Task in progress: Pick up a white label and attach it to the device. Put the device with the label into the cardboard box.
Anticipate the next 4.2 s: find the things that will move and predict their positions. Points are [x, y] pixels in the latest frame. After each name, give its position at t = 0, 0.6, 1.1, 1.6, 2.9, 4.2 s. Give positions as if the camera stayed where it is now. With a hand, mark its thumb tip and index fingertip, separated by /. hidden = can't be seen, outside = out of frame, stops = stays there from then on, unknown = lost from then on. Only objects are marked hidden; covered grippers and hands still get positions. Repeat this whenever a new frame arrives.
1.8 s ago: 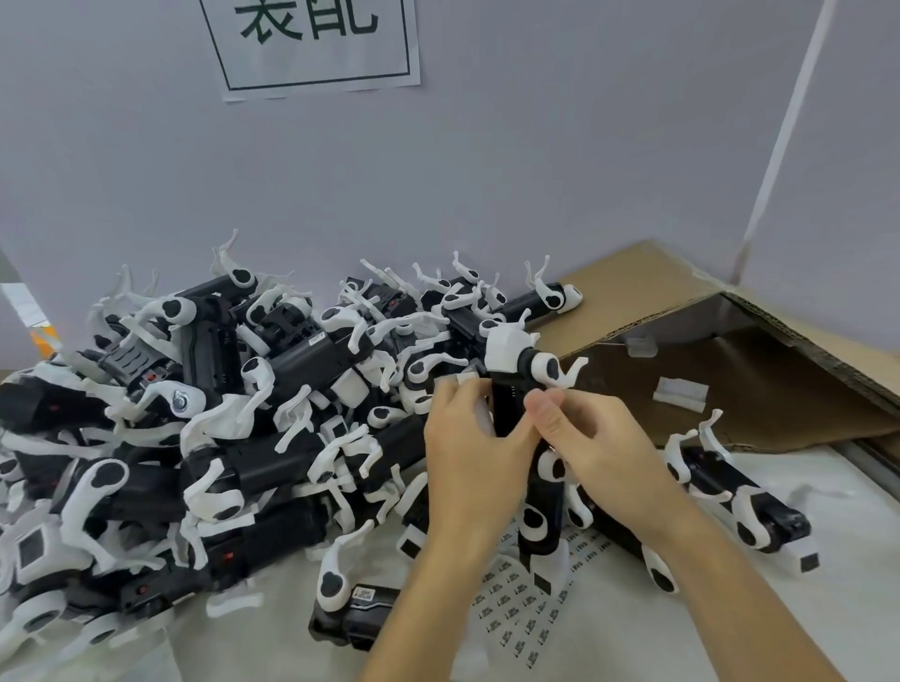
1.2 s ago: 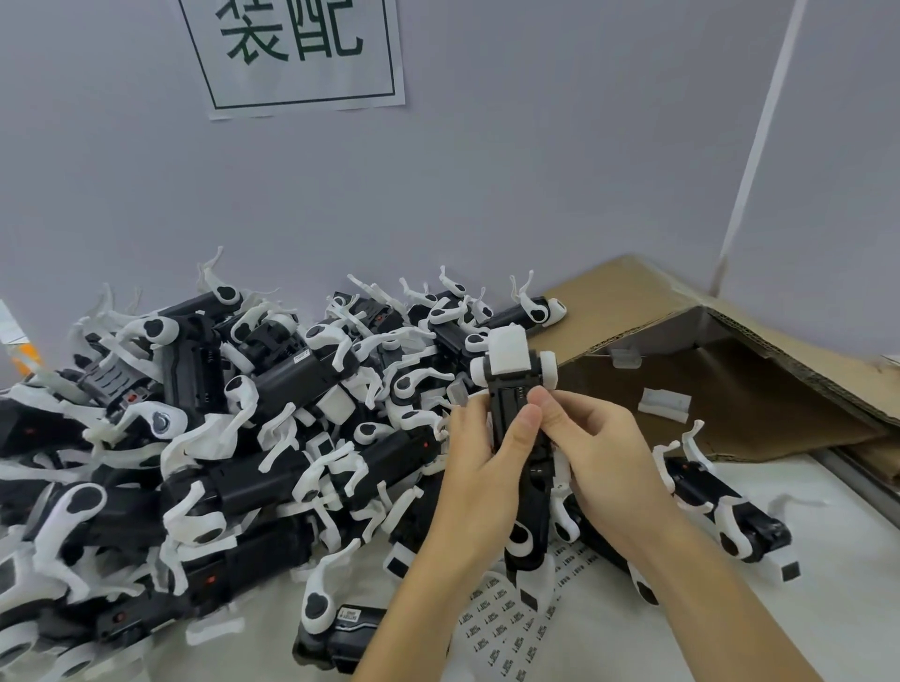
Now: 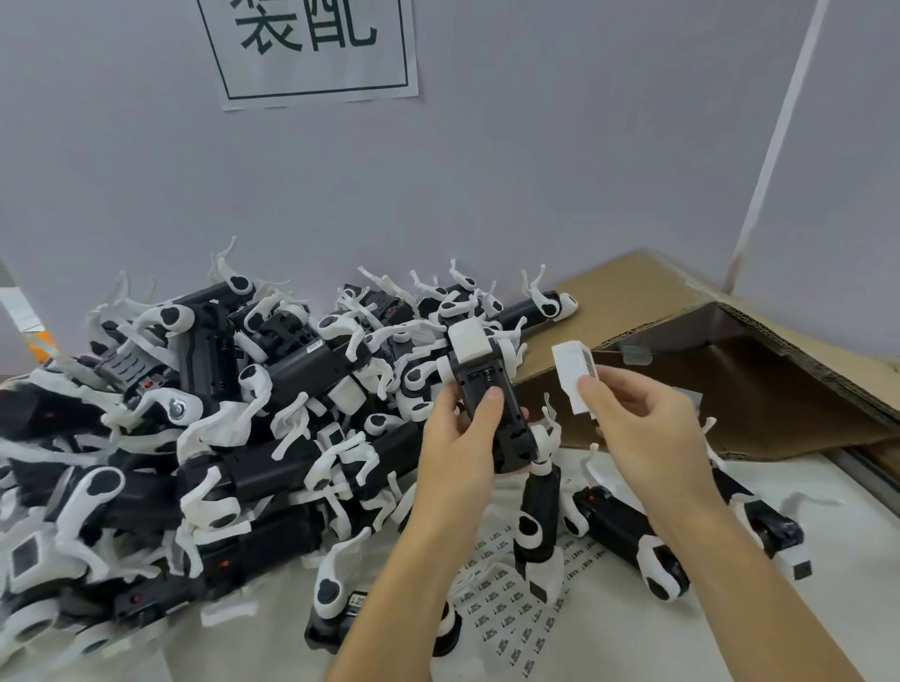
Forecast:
black and white robot dog device: [489, 398] [504, 391] [517, 406] [518, 410] [510, 389] [567, 385]
white label with grid pattern: [575, 374] [509, 400] [520, 418] [519, 415] [510, 395] [585, 394]
left hand: [497, 384]/[504, 370] [508, 390]/[510, 364] [505, 380]/[529, 376] [498, 379]/[545, 385] [510, 393]/[517, 360] [470, 406]/[504, 383]
right hand: [580, 375]/[582, 359] [495, 417]/[508, 373] [536, 379]/[494, 402] [534, 378]/[494, 403] [527, 390]/[511, 373] [558, 410]/[562, 349]

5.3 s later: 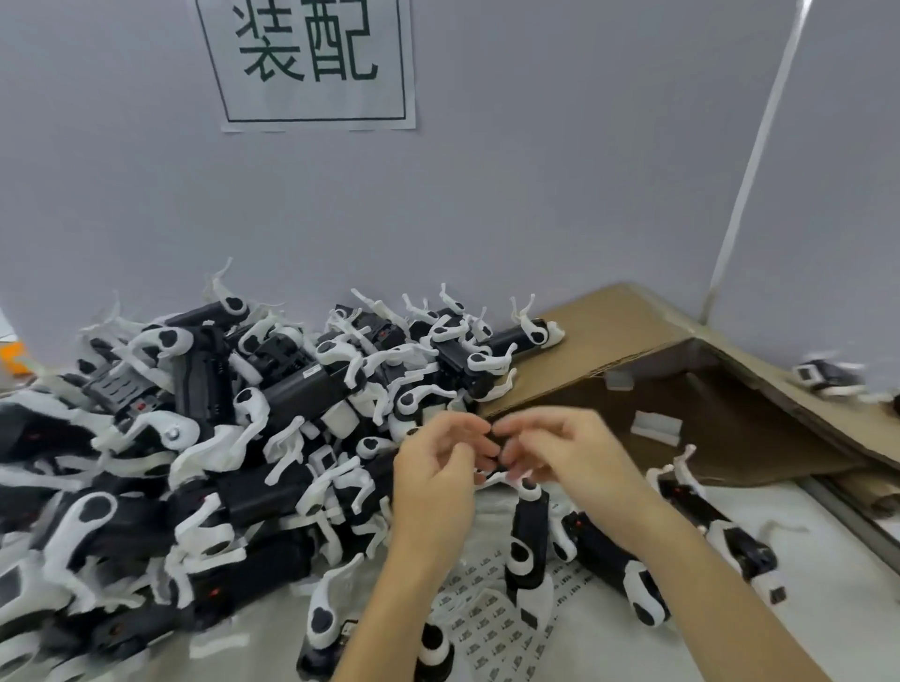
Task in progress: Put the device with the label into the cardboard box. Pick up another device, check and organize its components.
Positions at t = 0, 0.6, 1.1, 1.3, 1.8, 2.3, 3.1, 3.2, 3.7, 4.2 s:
black and white robot dog device: [515, 339] [515, 339] [517, 338] [490, 364] [502, 412] [441, 425] [456, 426] [461, 426] [518, 442] [515, 453]
left hand: [456, 449]/[491, 432] [466, 391]/[463, 357] [464, 363]/[474, 343] [453, 388]/[489, 352] [494, 460]/[522, 406] [446, 417]/[457, 405] [457, 428]/[477, 410] [460, 428]/[470, 405] [535, 472]/[546, 463] [542, 467]/[532, 438]
right hand: [523, 437]/[490, 432] [492, 469]/[471, 467] [506, 460]/[482, 448] [556, 414]/[522, 406] [540, 419]/[520, 415] [454, 472]/[481, 379] [445, 487]/[482, 420] [455, 490]/[486, 412] [487, 454]/[518, 385] [520, 439]/[521, 392]

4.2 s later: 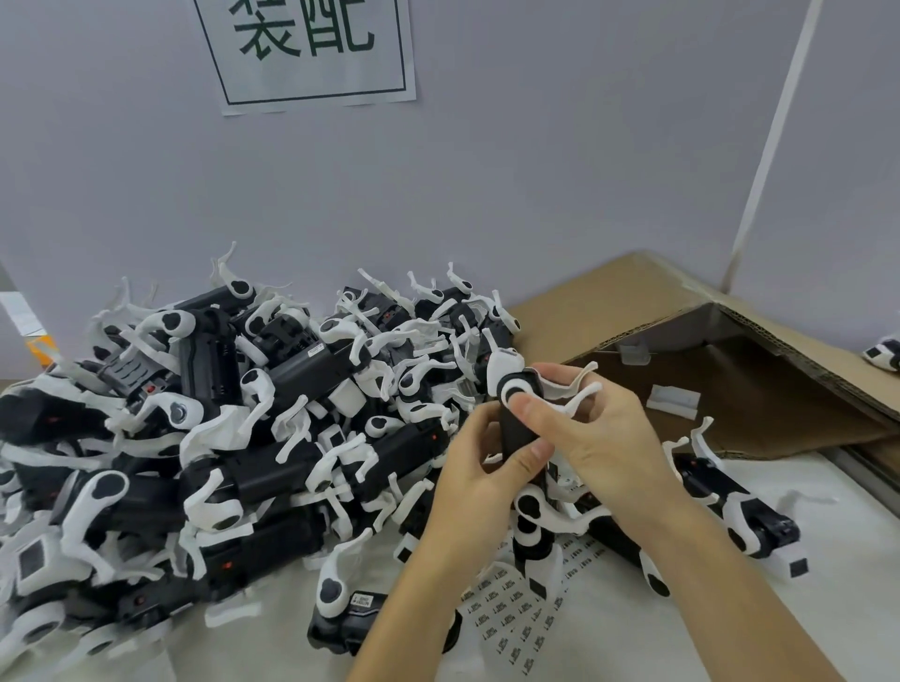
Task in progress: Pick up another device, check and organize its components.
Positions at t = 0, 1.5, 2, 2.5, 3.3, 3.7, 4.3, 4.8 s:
black and white robot dog device: [522, 425] [508, 396] [480, 391] [465, 397] [469, 406] stops
left hand: [550, 439]/[541, 411] [528, 429]/[534, 405] [485, 403]/[489, 382] [451, 400]/[460, 389] [446, 403]/[471, 389] [437, 408]/[464, 383] [441, 411]/[460, 385] [442, 415]/[460, 389]
right hand: [525, 410]/[528, 364] [481, 424]/[515, 359] [456, 454]/[482, 401] [478, 446]/[489, 388] [541, 397]/[504, 377] [484, 456]/[471, 393] [483, 442]/[474, 394] [488, 448]/[474, 399]

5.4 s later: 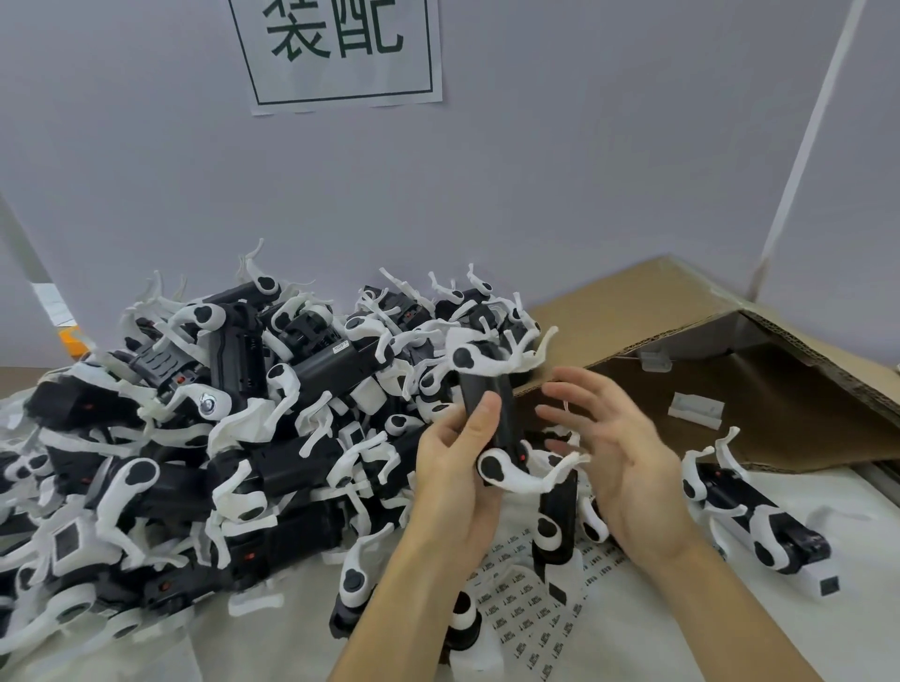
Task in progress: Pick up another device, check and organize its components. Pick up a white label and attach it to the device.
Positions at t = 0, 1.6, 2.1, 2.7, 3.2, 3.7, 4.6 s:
black and white robot dog device: [492, 408] [447, 423] [441, 424] [463, 416] [511, 397] [538, 402] [540, 418]
white label with grid pattern: hidden hidden hidden [533, 395] [570, 395] [554, 412] [538, 428]
left hand: [499, 396]/[511, 403] [476, 415]/[476, 425] [464, 415]/[465, 423] [489, 407]/[481, 399] [518, 422]/[510, 378] [526, 431]/[541, 372] [522, 394]/[542, 395]

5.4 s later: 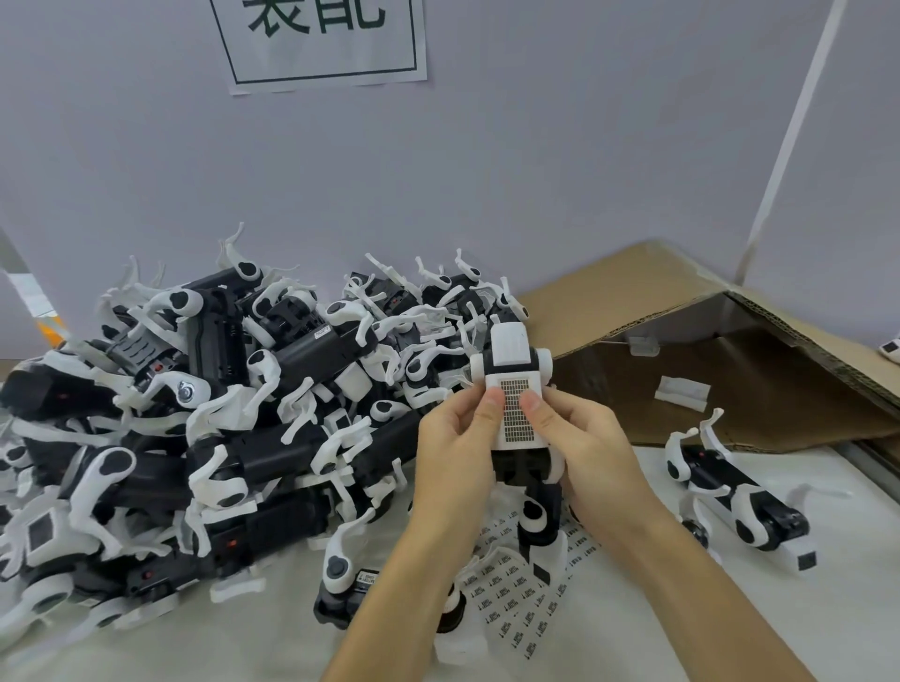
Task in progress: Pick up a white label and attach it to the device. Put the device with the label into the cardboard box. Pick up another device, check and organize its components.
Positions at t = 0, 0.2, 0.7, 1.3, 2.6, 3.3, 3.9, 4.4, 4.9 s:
black and white robot dog device: [516, 402] [517, 396] [520, 396] [496, 382] [541, 360] outside stops
white label with grid pattern: [516, 411] [517, 400] [521, 400] [479, 393] [524, 368] hidden hidden hidden hidden
black and white robot dog device: [502, 330] [502, 330] [502, 330] [502, 330] [502, 330] [502, 330] [502, 330] [498, 319] [594, 398]
left hand: [496, 390]/[517, 378] [509, 405]/[521, 371] [513, 402]/[528, 368] [515, 394]/[526, 393] [500, 373]/[517, 341] [476, 408]/[505, 394] [519, 364]/[512, 343] [510, 316]/[518, 327] [564, 404]/[577, 404]
right hand: [526, 393]/[494, 384] [523, 392]/[501, 372] [526, 392]/[507, 375] [544, 408]/[502, 376] [503, 407]/[505, 422] [644, 320]/[623, 297] [535, 439]/[509, 444] [543, 435]/[517, 434] [587, 379]/[560, 394]

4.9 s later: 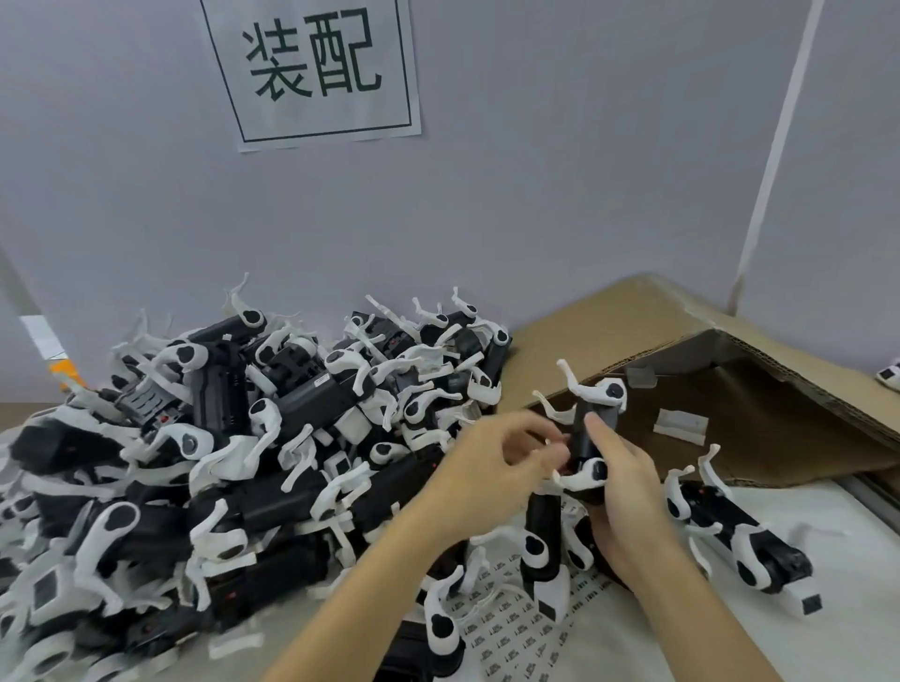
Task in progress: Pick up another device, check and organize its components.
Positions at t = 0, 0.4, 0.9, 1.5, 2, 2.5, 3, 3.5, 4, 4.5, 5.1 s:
black and white robot dog device: [591, 436] [586, 443] [585, 443] [582, 447] [587, 439] [620, 416] [531, 436] [474, 417] [486, 425] [509, 411] [539, 426]
white label with grid pattern: hidden hidden hidden [499, 385] [528, 490] hidden hidden hidden hidden hidden hidden
left hand: [557, 448]/[570, 448] [449, 427]/[459, 414] [461, 427]/[465, 408] [492, 362]/[490, 376] [518, 454]/[529, 438] [522, 454]/[555, 446] [529, 418]/[553, 420] [462, 403]/[480, 391] [479, 409]/[489, 396] [524, 435]/[539, 392] [543, 449]/[561, 435]
right hand: [581, 420]/[556, 434] [580, 424]/[553, 446] [571, 426]/[554, 448] [580, 428]/[551, 449] [597, 421]/[561, 425] [643, 403]/[604, 390] [565, 415]/[526, 427] [470, 474]/[517, 387] [479, 470]/[514, 423] [497, 440]/[540, 369] [516, 421]/[555, 385]

